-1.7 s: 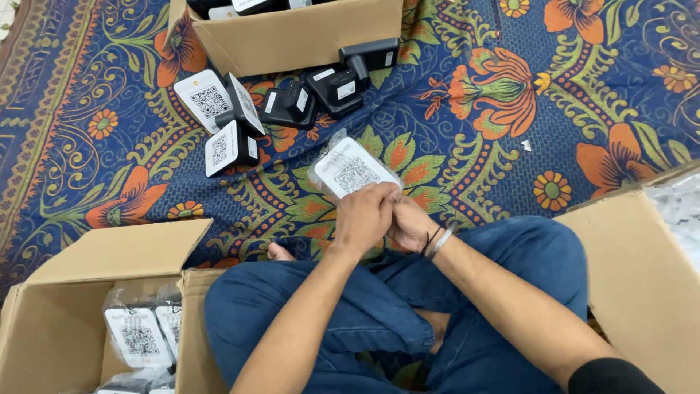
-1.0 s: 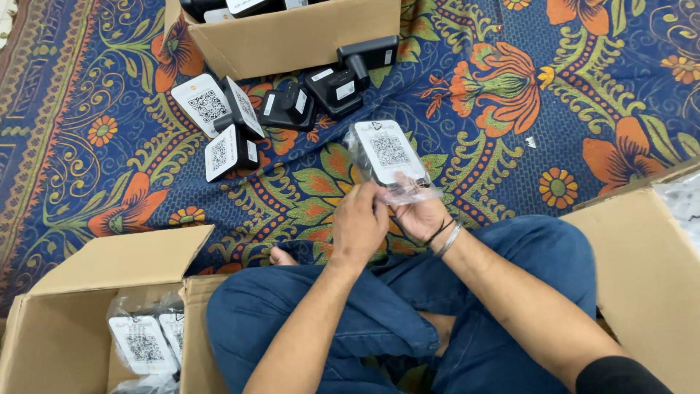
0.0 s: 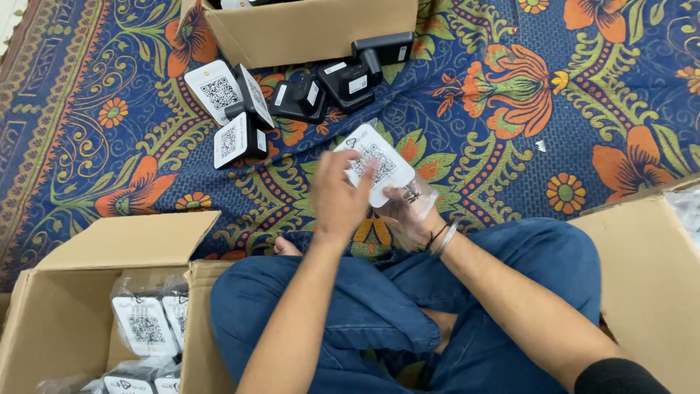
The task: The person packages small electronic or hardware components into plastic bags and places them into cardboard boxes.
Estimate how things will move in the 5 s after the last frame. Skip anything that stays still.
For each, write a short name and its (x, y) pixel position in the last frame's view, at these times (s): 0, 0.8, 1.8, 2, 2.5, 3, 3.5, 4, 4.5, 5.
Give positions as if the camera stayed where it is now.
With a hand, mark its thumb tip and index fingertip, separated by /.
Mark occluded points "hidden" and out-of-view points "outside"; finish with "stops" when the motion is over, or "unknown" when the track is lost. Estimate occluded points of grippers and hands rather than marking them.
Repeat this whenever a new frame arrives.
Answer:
black QR code payment device with white face: (374, 164) (360, 166) (368, 163) (383, 175) (391, 187) (351, 149) (62, 281) (1, 380) stops
clear plastic bag: (385, 178) (373, 179) (372, 189) (383, 192) (391, 190) (346, 147) (53, 275) outside (2, 382) (4, 380)
left hand: (376, 164)/(357, 157) (358, 167)/(357, 164) (367, 173)/(373, 168) (377, 201)/(379, 188) (375, 193)/(361, 187) (336, 161)/(337, 150) (19, 328)/(3, 297) outside outside (27, 393)/outside
right hand: (390, 189)/(379, 178) (386, 187)/(376, 173) (390, 195)/(392, 205) (401, 191)/(400, 197) (408, 193)/(410, 156) (359, 211)/(347, 173) (76, 288)/(70, 261) outside/(5, 333) (68, 380)/(17, 323) (83, 347)/(49, 331)

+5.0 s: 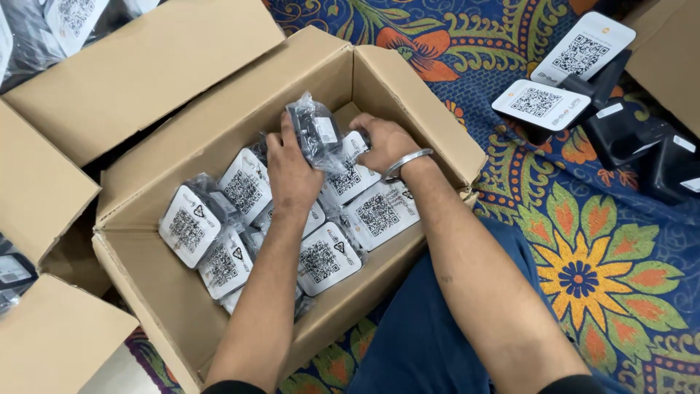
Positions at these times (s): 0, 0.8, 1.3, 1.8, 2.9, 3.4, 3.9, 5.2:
black QR code payment device with white face: (313, 131) (310, 129) (336, 130) outside stops
clear plastic bag: (315, 131) (311, 124) (333, 121) (385, 194) stops
black QR code payment device with white face: (539, 107) (539, 107) (539, 107) (539, 107) (539, 107) (539, 107) (539, 107) (665, 287)
clear plastic bag: hidden hidden hidden hidden outside outside outside (677, 250)
left hand: (319, 155)/(282, 111) (319, 165)/(302, 110) (342, 163)/(328, 113) outside outside outside outside outside
right hand: (359, 162)/(353, 128) (364, 158)/(360, 132) (375, 160)/(378, 126) outside outside outside outside outside

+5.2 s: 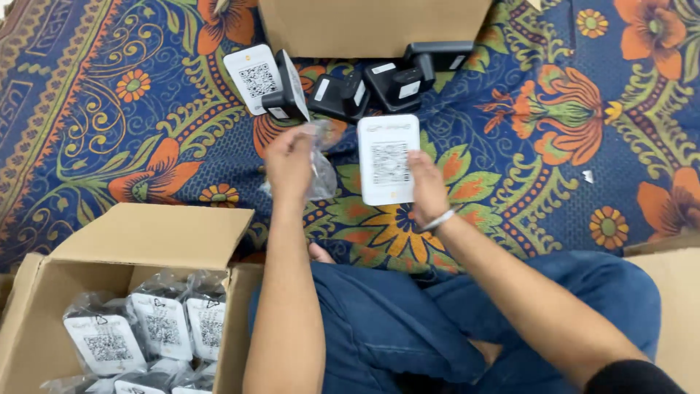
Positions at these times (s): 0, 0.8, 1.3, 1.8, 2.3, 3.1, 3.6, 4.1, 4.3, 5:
black QR code payment device with white face: (389, 160) (406, 235) (423, 223) (410, 191) (427, 172) (416, 178) (371, 167) (419, 188) (427, 189) (448, 178)
clear plastic bag: (312, 164) (335, 215) (361, 203) (380, 170) (419, 160) (426, 196) (394, 189) (425, 208) (434, 207) (452, 177)
left hand: (308, 133)/(315, 128) (393, 183)/(397, 185) (427, 197)/(423, 195) (443, 204)/(442, 199) (435, 207)/(430, 205) (413, 183)/(410, 203) (369, 174)/(377, 180) (428, 220)/(423, 207) (420, 228)/(416, 210) (456, 207)/(448, 189)
right hand: (411, 153)/(399, 155) (415, 231)/(418, 233) (434, 210)/(439, 199) (441, 215)/(443, 180) (448, 200)/(449, 170) (447, 195)/(441, 187) (481, 213)/(471, 219) (440, 216)/(435, 220) (438, 225)/(439, 223) (451, 215)/(454, 180)

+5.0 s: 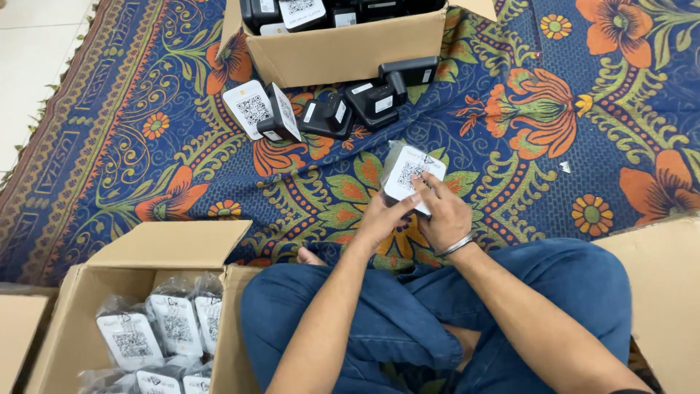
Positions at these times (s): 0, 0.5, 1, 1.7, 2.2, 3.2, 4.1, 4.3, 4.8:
black QR code payment device with white face: (413, 178) (379, 182) (329, 183) outside outside outside hidden hidden hidden
clear plastic bag: (410, 175) (376, 174) (331, 174) outside outside outside hidden hidden hidden
left hand: (418, 201)/(414, 188) (351, 185)/(364, 170) (294, 181)/(300, 172) outside outside outside outside outside outside
right hand: (419, 211)/(414, 178) (401, 168)/(404, 147) (356, 188)/(358, 167) (50, 386)/(70, 358) outside outside outside outside outside

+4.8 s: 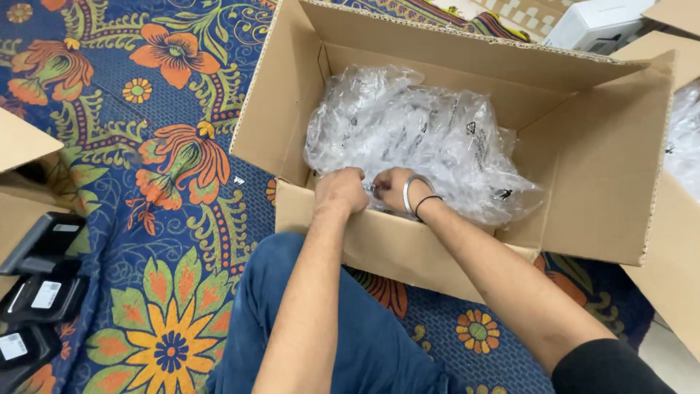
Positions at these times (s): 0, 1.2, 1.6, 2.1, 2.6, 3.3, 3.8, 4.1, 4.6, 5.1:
black QR code payment device with white face: outside outside outside outside outside (4, 373) (16, 327) (158, 251) (171, 331) (163, 304)
clear plastic bag: (372, 192) (123, 294) (94, 347) (136, 334) (53, 373) outside outside (32, 381) outside (41, 357)
left hand: (358, 197)/(361, 176) (42, 339)/(49, 336) outside (103, 334)/(95, 325) outside outside outside outside (39, 376)/(51, 366) (122, 332)/(125, 323)
right hand: (376, 195)/(374, 185) (188, 246)/(174, 238) (136, 274)/(147, 284) (147, 292)/(164, 282) (106, 323)/(112, 315) outside outside (107, 279)/(100, 279) (121, 352)/(114, 350) (147, 317)/(142, 286)

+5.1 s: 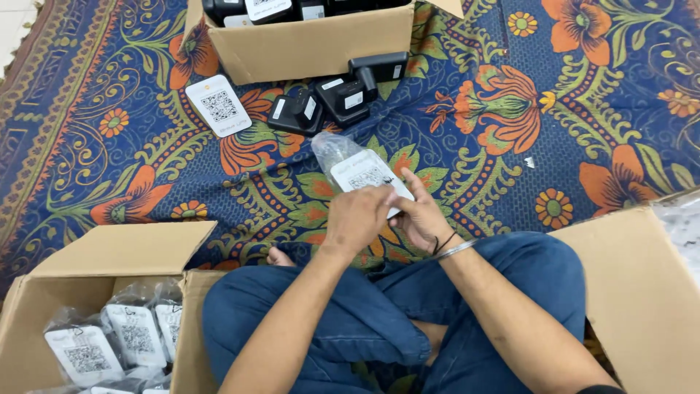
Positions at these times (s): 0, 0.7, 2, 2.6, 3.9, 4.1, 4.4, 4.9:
black QR code payment device with white face: (370, 183) (367, 180) (378, 184) (383, 203) (96, 319) outside outside outside
clear plastic bag: (341, 159) (345, 153) (377, 191) (383, 224) (163, 252) outside outside outside
left hand: (392, 198)/(393, 192) (350, 176)/(360, 183) (349, 171)/(349, 197) (372, 211)/(348, 210) (147, 296)/(132, 270) outside outside outside
right hand: (393, 198)/(402, 170) (392, 198)/(405, 169) (407, 162)/(413, 161) (415, 203)/(422, 224) (220, 234)/(218, 204) outside outside outside

